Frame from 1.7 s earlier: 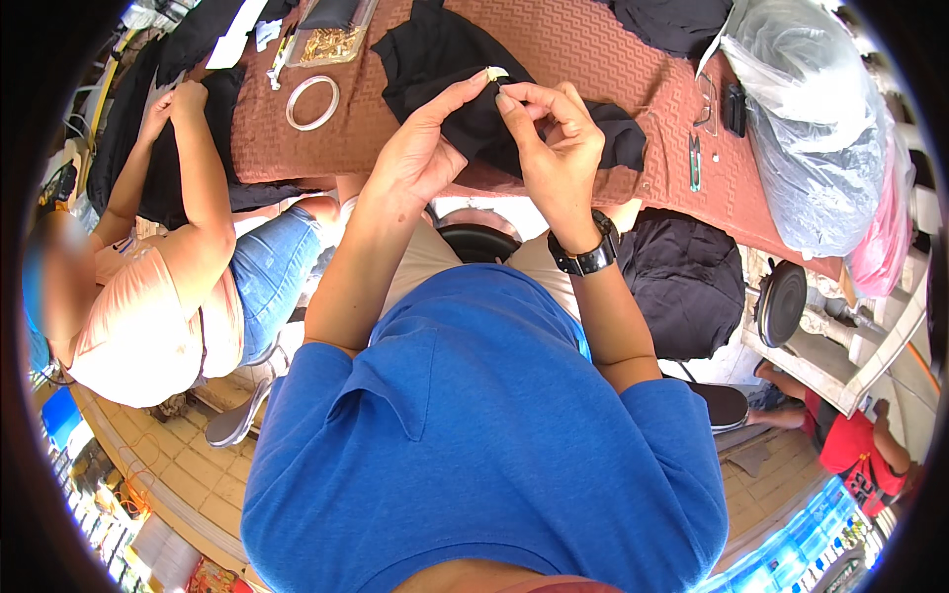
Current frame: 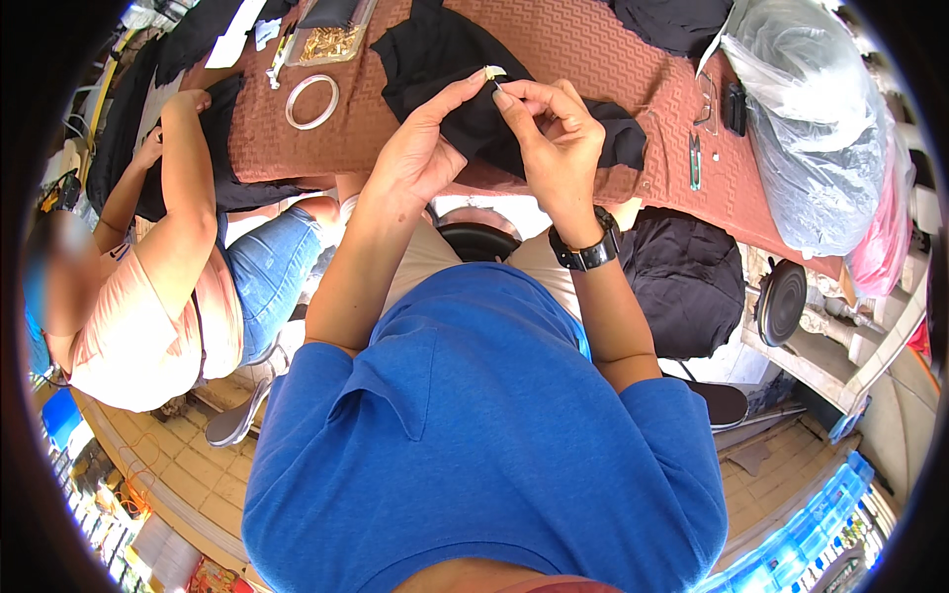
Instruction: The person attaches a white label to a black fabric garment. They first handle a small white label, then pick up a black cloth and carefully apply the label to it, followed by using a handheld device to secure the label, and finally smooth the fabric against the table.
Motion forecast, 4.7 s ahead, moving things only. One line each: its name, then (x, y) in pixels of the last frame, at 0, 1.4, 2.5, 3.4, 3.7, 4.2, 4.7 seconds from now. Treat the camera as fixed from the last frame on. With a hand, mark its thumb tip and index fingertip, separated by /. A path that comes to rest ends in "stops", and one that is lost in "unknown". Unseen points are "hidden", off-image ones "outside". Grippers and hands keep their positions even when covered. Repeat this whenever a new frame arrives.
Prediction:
right hand: (501, 101)/(503, 92) (495, 96)/(498, 91) (508, 27)/(509, 24) (498, 94)/(500, 82) (498, 95)/(498, 81) stops

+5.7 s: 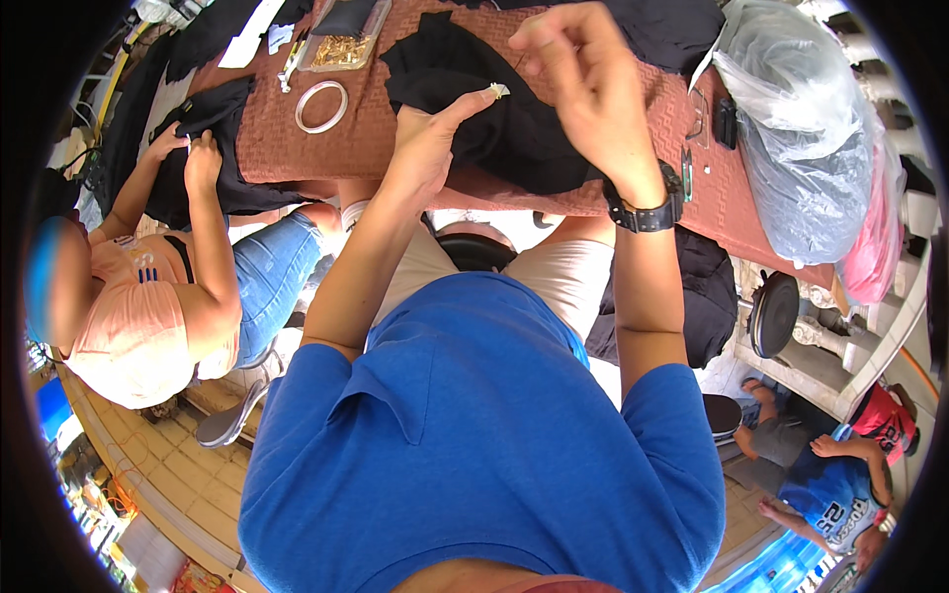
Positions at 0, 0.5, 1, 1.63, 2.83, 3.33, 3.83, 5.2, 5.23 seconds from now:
small white and gold label: (500, 90) (488, 76) (498, 75) (497, 75) (495, 77) (499, 80) (499, 82) (479, 71) (481, 71)
left hand: (493, 97)/(486, 87) (478, 86)/(480, 79) (475, 85)/(487, 78) (476, 83)/(484, 77) (475, 87)/(483, 76) (479, 89)/(488, 79) (480, 90)/(490, 81) (466, 80)/(467, 68) (467, 80)/(470, 69)
right hand: (537, 29)/(531, 26) (554, 87)/(552, 64) (504, 105)/(507, 100) (503, 107)/(504, 96) unknown

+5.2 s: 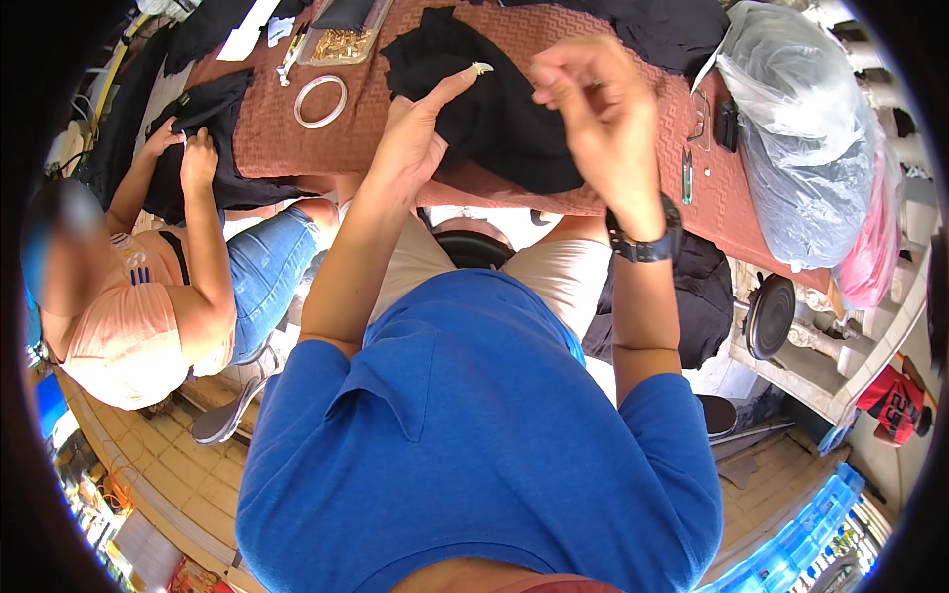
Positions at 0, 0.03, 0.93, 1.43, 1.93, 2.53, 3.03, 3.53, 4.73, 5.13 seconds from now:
black garment: (486, 107) (486, 107) (478, 110) (480, 116) (484, 122) (488, 83) (484, 92) (483, 99) (507, 112) (500, 100)
small white and gold label: (482, 68) (484, 68) (489, 68) (489, 72) (499, 95) (505, 45) hidden hidden hidden hidden
sewing needle with thread: hidden hidden (494, 79) hidden hidden hidden hidden (499, 105) (349, 276) (406, 276)
left hand: (470, 77)/(471, 65) (470, 78)/(473, 66) (474, 78)/(478, 67) (480, 79)/(475, 65) (480, 89)/(472, 72) (414, 28)/(387, 27) (443, 84)/(474, 94) (460, 104)/(490, 104) (499, 104)/(495, 97) (409, 67)/(484, 59)
right hand: (543, 70)/(541, 61) (534, 77)/(532, 68) (507, 96)/(504, 81) (498, 95)/(515, 81) (521, 49)/(521, 31) (497, 8)/(499, 8) (465, 182)/(458, 165) (506, 117)/(517, 108) (373, 265)/(375, 255) (426, 260)/(428, 254)

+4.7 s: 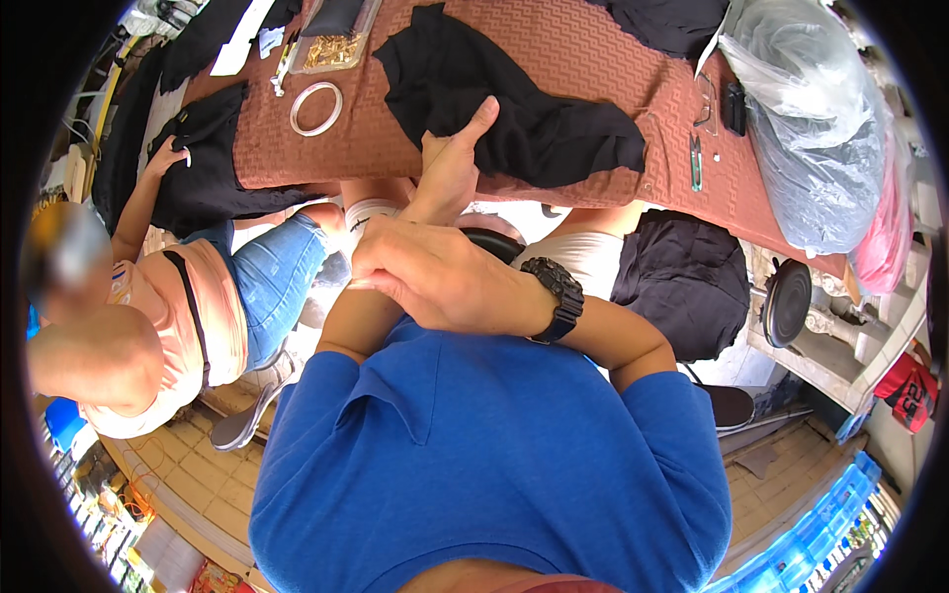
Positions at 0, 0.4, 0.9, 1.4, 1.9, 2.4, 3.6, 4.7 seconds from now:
black garment: (504, 107) (495, 95) (465, 78) (475, 87) (489, 93) (503, 103) (480, 85) (478, 89)
sewing needle with thread: (348, 286) (406, 283) (472, 83) (460, 142) (441, 192) (365, 295) (514, 93) (526, 95)
left hand: (495, 99)/(491, 92) (399, 67)/(476, 53) (405, 76)/(513, 91) (390, 77)/(471, 64) (473, 108)/(478, 112) (503, 103)/(499, 94) (492, 85)/(511, 95) (503, 84)/(517, 107)
right hand: (372, 274)/(372, 264) (426, 266)/(427, 260) (482, 91)/(489, 89) (479, 139)/(486, 135) (460, 192)/(462, 182) (390, 288)/(388, 280) (513, 105)/(516, 104) (523, 110)/(529, 103)

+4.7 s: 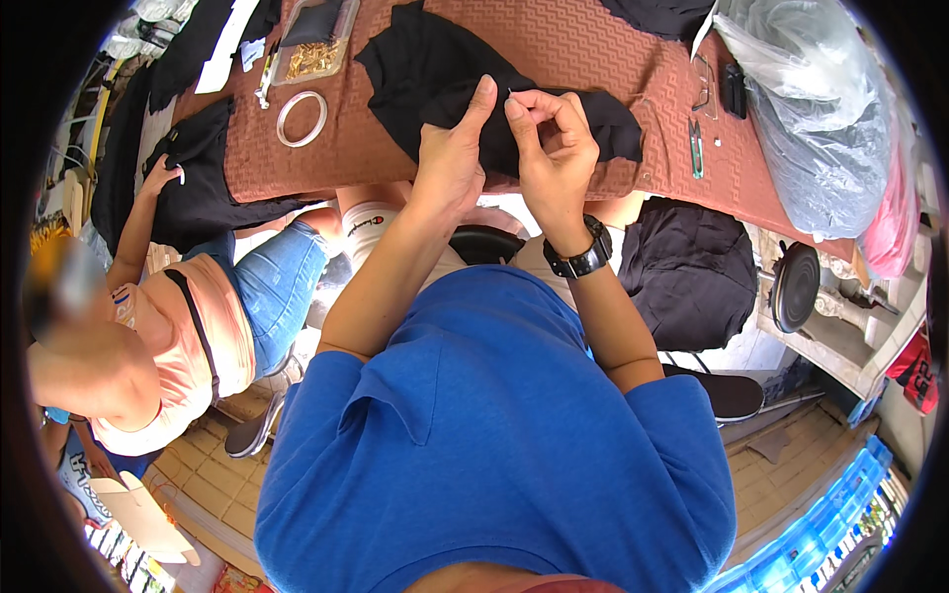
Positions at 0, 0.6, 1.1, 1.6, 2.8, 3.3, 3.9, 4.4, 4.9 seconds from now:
left hand: (485, 82)/(502, 104) (491, 88)/(506, 99) (488, 86)/(503, 96) (483, 88)/(497, 92) (482, 86)/(495, 90) (484, 87)/(497, 92) (456, 85)/(497, 95) (482, 88)/(490, 85) (514, 107)/(505, 112)
right hand: (508, 107)/(514, 100) (508, 112)/(512, 103) (505, 110)/(509, 102) (501, 107)/(504, 100) (497, 108)/(500, 97) (496, 108)/(499, 98) (484, 115)/(499, 109) (530, 83)/(532, 82) (519, 75)/(514, 71)

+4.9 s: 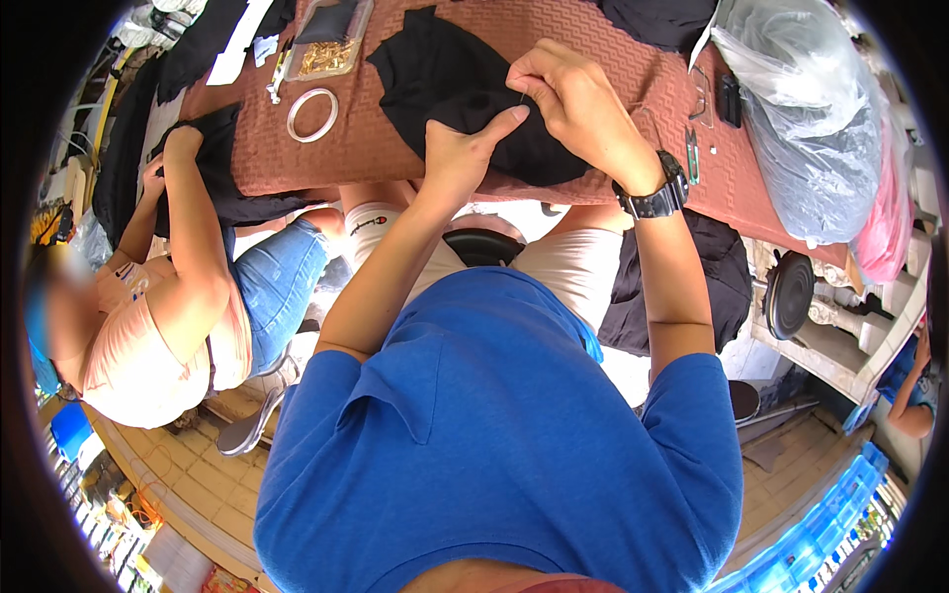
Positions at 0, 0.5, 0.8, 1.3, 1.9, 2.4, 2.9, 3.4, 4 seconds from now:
black garment: (477, 98) (476, 97) (468, 92) (468, 87) (473, 86) (484, 96) (496, 103) stops
sewing needle with thread: (523, 95) (519, 96) (514, 89) (510, 84) (504, 79) hidden hidden hidden hidden
left hand: (521, 109)/(512, 114) (517, 109)/(506, 123) (506, 93)/(504, 104) (502, 86)/(502, 97) (501, 88)/(502, 91) (505, 105)/(501, 117) (512, 122)/(507, 127) (454, 106)/(442, 112) (493, 96)/(482, 93)
right hand: (527, 79)/(523, 75) (535, 83)/(531, 81) (531, 110)/(531, 104) (511, 130)/(521, 110) (535, 87)/(526, 69) (549, 11)/(542, 9) outside (593, 34)/(607, 25) (686, 148)/(699, 149)

